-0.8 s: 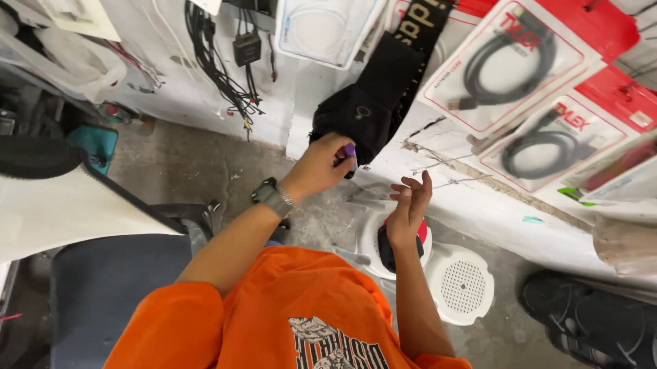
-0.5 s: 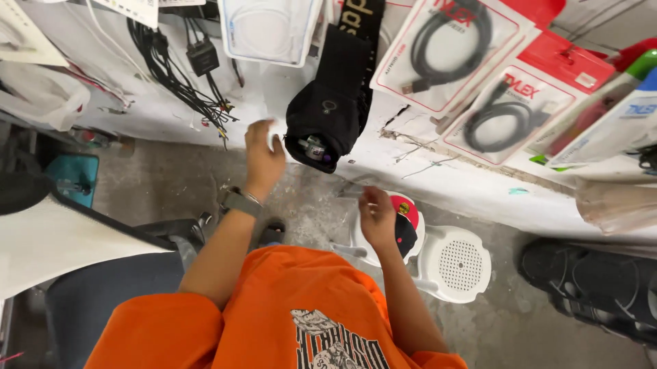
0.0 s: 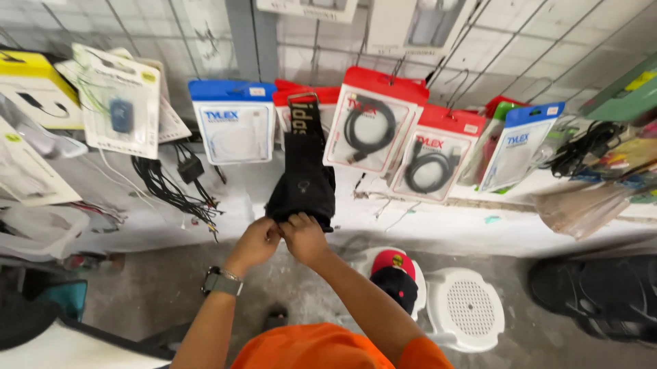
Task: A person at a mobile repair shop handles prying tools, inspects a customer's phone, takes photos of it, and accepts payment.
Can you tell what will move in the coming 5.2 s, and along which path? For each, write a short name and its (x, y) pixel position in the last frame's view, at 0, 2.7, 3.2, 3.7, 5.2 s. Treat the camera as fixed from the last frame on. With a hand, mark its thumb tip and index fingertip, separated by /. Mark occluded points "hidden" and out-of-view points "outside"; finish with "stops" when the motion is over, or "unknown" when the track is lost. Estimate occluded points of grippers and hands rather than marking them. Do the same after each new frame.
right hand: (284, 229)/(281, 226) outside outside outside outside

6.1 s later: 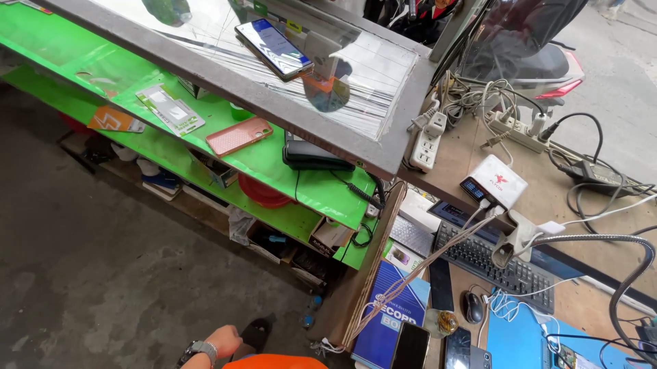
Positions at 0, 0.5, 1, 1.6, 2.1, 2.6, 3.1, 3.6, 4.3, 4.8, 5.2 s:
black phone with gold-edged clear case: (418, 349) (412, 336) (401, 327) (401, 319) stops
large smartphone in dark brown case: (457, 348) (457, 348) (457, 348) (453, 353) (457, 364) (381, 307) (371, 292) (377, 295) (381, 304) (384, 302) (388, 303)
left hand: (242, 337)/(236, 343) (236, 339)/(232, 343) (240, 335)/(235, 337) (246, 353)/(238, 356) (336, 328)/(337, 332) (370, 289)/(390, 283) (352, 295)/(366, 282) (356, 310)/(372, 289) (367, 319)/(378, 299) (387, 322)/(396, 305) (377, 312)/(396, 304)

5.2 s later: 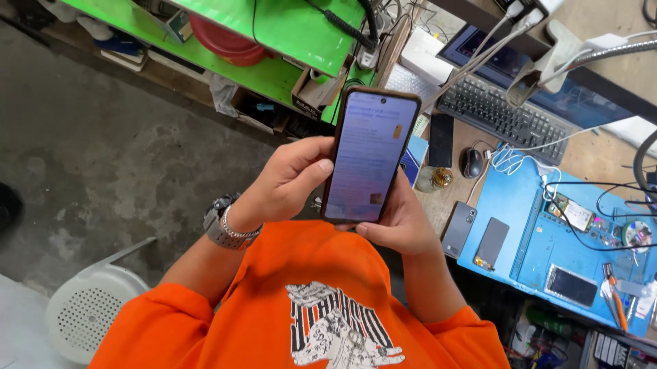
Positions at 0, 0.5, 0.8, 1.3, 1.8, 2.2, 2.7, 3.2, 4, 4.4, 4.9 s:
large smartphone in dark brown case: (370, 157) (337, 94) (308, 60) (274, 16) outside outside outside outside outside stops
left hand: (331, 156)/(356, 147) (292, 87)/(322, 84) (260, 52)/(292, 50) (224, 10)/(254, 6) outside outside outside outside outside outside outside
right hand: (356, 231)/(367, 156) (329, 165)/(342, 96) (299, 143)/(306, 67) (268, 105)/(274, 32) outside outside outside outside outside outside outside

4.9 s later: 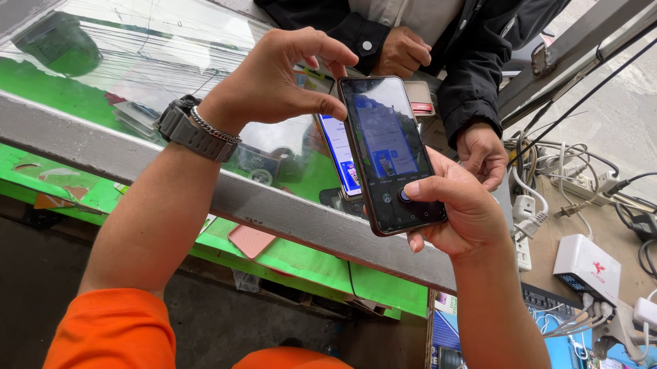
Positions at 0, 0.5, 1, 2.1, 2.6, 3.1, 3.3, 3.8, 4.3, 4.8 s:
large smartphone in dark brown case: (391, 155) (391, 155) (389, 154) outside outside outside outside outside outside outside
folded blue banknote: (483, 202) (483, 202) (483, 202) (483, 202) (412, 318) outside (316, 280) hidden hidden hidden
left hand: (347, 118)/(355, 66) (348, 119)/(355, 68) (350, 118)/(357, 63) outside/(440, 366) unknown
right hand: (409, 194)/(389, 161) (408, 194)/(389, 161) (408, 192)/(390, 163) outside outside outside outside outside outside outside

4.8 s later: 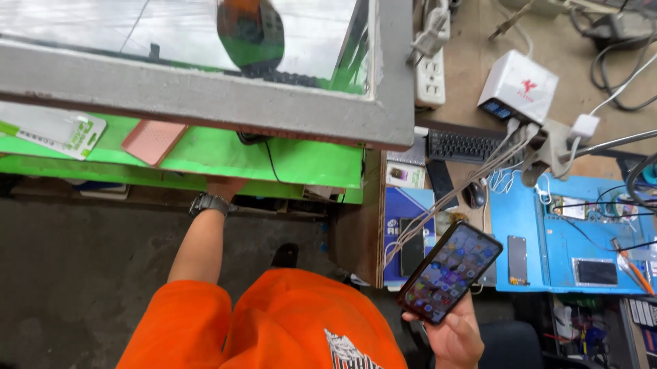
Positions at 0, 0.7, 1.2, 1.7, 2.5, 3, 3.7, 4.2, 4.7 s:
black phone with gold-edged clear case: (412, 246) (412, 246) (412, 246) (412, 246) (421, 265) (424, 318) (456, 237) outside outside
large smartphone in dark brown case: (451, 272) (462, 283) (563, 306) (589, 335) (471, 322) (418, 249) (415, 236) (412, 227) (412, 227)
left hand: (236, 183)/(235, 177) (248, 176)/(244, 163) (319, 277)/(308, 266) (429, 297)/(412, 283) (442, 268)/(401, 238) (431, 318)/(409, 272) (456, 224)/(415, 139) (201, 6)/outside (175, 19)/outside
right hand: (451, 310)/(453, 266) (462, 323)/(463, 276) (521, 348)/(553, 305) outside/(579, 338) (479, 328)/(464, 314) (422, 262)/(426, 256) (486, 310)/(457, 213) (296, 95)/outside (257, 41)/outside

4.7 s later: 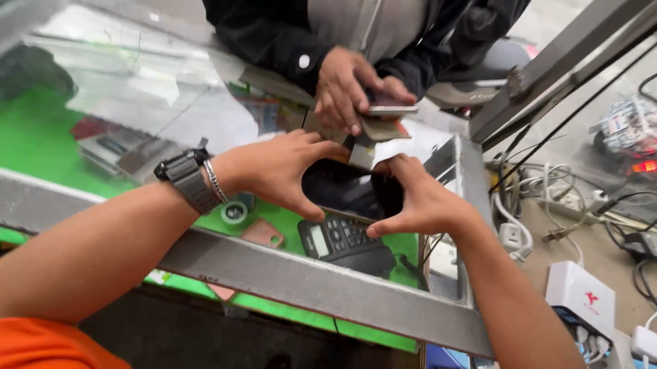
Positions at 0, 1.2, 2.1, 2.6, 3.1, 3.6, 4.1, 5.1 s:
black phone with gold-edged clear case: (351, 192) (348, 190) (336, 187) (332, 193) (319, 174) (319, 174) (326, 168) (352, 188)
left hand: (324, 222)/(342, 155) (320, 226)/(341, 161) (275, 216)/(298, 157) (281, 220)/(293, 161) (287, 227)/(300, 160) (287, 218)/(297, 163) (309, 202)/(301, 155) (288, 218)/(320, 145)
right hand: (373, 235)/(377, 173) (363, 230)/(375, 163) (364, 231)/(369, 170) (364, 233)/(371, 166) (386, 227)/(383, 172) (395, 208)/(400, 159) (368, 220)/(367, 195) (372, 226)/(382, 156)

